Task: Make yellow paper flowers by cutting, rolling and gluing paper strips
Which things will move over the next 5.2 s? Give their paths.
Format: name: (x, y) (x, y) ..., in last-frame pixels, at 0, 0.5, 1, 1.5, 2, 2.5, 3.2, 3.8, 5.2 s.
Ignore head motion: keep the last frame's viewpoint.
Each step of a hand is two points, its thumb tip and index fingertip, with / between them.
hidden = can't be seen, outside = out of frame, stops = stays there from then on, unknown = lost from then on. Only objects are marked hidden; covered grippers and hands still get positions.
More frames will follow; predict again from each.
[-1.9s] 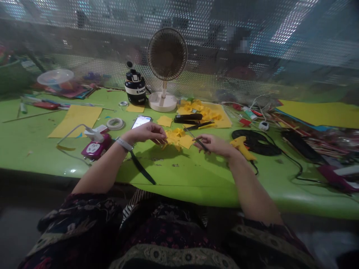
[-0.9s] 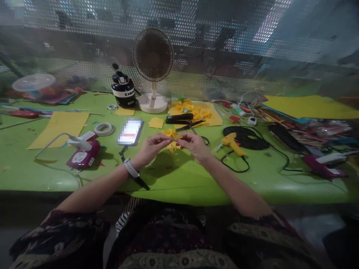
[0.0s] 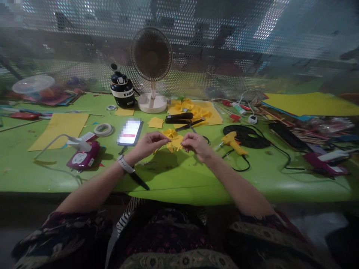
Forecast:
thin yellow paper strip: (172, 140) (157, 142) (154, 141) (153, 141) (162, 151) (162, 153) (168, 147) (170, 147) (168, 145)
yellow paper offcut strip: (179, 143) (168, 153) (164, 157) hidden hidden hidden hidden hidden hidden
blue quilling tool: (192, 143) (192, 143) (192, 143) (192, 143) (191, 140) (191, 139) (193, 133) (186, 136) (189, 139)
left hand: (169, 141)/(169, 142) (154, 142)/(152, 143) (152, 141)/(149, 143) (151, 139)/(147, 143) (161, 152)/(159, 152) (159, 156)/(161, 156) (168, 147)/(167, 146) (169, 147)/(168, 146) (171, 147)/(170, 148)
right hand: (180, 144)/(184, 144) (167, 153)/(172, 152) (165, 158)/(167, 158) (189, 138)/(188, 139) (191, 142)/(191, 139) (191, 142)/(192, 141) (193, 136)/(195, 138) (179, 141)/(180, 140) (176, 140)/(182, 144)

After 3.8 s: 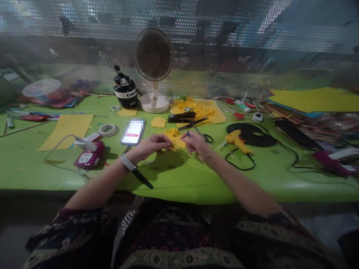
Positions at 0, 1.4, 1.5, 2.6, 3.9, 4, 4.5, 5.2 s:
thin yellow paper strip: (173, 146) (171, 145) (171, 145) (169, 140) (170, 142) (170, 142) (172, 142) (173, 141)
blue quilling tool: (189, 135) (192, 138) (192, 137) (188, 142) (185, 145) stops
left hand: (172, 146)/(171, 145) (174, 146)/(173, 147) (174, 145)/(173, 146) (170, 138)/(171, 136) (172, 141)/(172, 140) stops
right hand: (182, 140)/(183, 139) (179, 139)/(185, 143) (180, 138)/(185, 142) (178, 140)/(179, 146) (175, 144)/(179, 150) (175, 144)/(179, 151) (178, 140)/(180, 150) (176, 143)/(179, 152)

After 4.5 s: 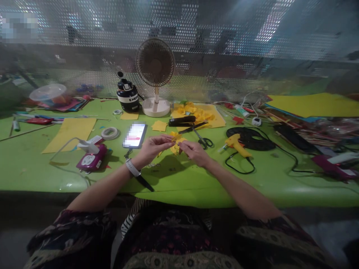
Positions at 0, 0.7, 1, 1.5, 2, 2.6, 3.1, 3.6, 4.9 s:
right hand: (178, 143)/(180, 154) (176, 146)/(179, 155) (176, 146)/(178, 155) (177, 145)/(174, 146) (176, 147)/(173, 149) (173, 150)/(168, 148) (176, 148)/(170, 143) (174, 149)/(171, 144) (174, 149)/(175, 151)

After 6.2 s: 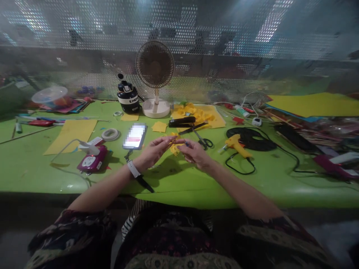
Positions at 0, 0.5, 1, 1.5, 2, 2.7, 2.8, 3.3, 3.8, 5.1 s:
thin yellow paper strip: (174, 140) (176, 142) (177, 148) (173, 141) (174, 143) (175, 143) (175, 144) (174, 145) (170, 145) (169, 145)
blue quilling tool: (187, 145) (190, 142) (193, 141) (185, 146) (186, 147) (187, 147) (187, 147) (186, 148) (183, 147) (183, 147)
left hand: (170, 141)/(172, 140) (173, 142)/(176, 142) (176, 146)/(177, 147) (172, 141)/(173, 140) (172, 144)/(174, 142) (173, 146)/(174, 144) (173, 146)/(174, 144) (173, 147)/(173, 146) (171, 143)/(170, 143) (170, 142)/(169, 140)
right hand: (177, 147)/(176, 145) (178, 144)/(181, 145) (180, 140)/(183, 143) (177, 143)/(180, 151) (177, 144)/(181, 153) (177, 144)/(180, 153) (177, 145)/(180, 153) (176, 147)/(180, 155) (175, 148)/(173, 150) (176, 147)/(175, 147)

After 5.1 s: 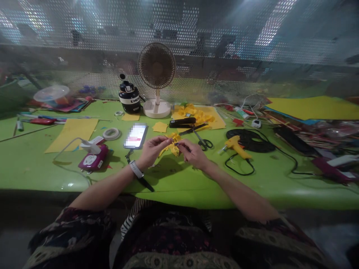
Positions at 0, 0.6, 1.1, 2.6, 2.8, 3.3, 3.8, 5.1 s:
blue quilling tool: (184, 147) (183, 149) (182, 151) (184, 148) (185, 148) (183, 149) (185, 148) (192, 144)
right hand: (177, 147)/(176, 147) (175, 150)/(174, 147) (173, 153)/(173, 149) (179, 147)/(173, 148) (177, 148)/(174, 150) (176, 150)/(174, 151) (177, 148)/(177, 148) (191, 144)/(194, 148)

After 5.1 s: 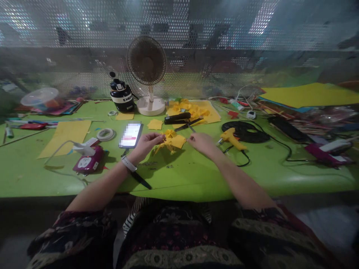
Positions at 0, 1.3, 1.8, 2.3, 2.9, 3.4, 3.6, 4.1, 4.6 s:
thin yellow paper strip: (164, 140) (171, 148) (165, 140) hidden hidden hidden hidden hidden hidden
blue quilling tool: (187, 140) (177, 146) stops
yellow hot glue gun: (231, 137) (230, 137) (231, 136) (230, 135) (231, 125) (225, 119) (197, 124) (197, 125) (193, 130)
small yellow paper flower: (169, 134) (169, 134) (169, 134) (169, 135) (165, 123) (170, 125) (175, 131) (178, 135) (173, 126)
left hand: (164, 137)/(164, 138) (172, 147)/(164, 156) (165, 139)/(165, 140) (168, 137)/(166, 137) (164, 128)/(162, 128) (168, 131)/(166, 132) (171, 135)/(170, 137) (178, 141)/(175, 138) (171, 132)/(170, 131)
right hand: (187, 139)/(190, 143) (226, 139)/(230, 133) (227, 141)/(234, 132) (226, 140)/(233, 138) (227, 129)/(231, 127) (199, 124)/(203, 125) (180, 136)/(185, 128) (181, 133)/(188, 133) (183, 137)/(187, 135)

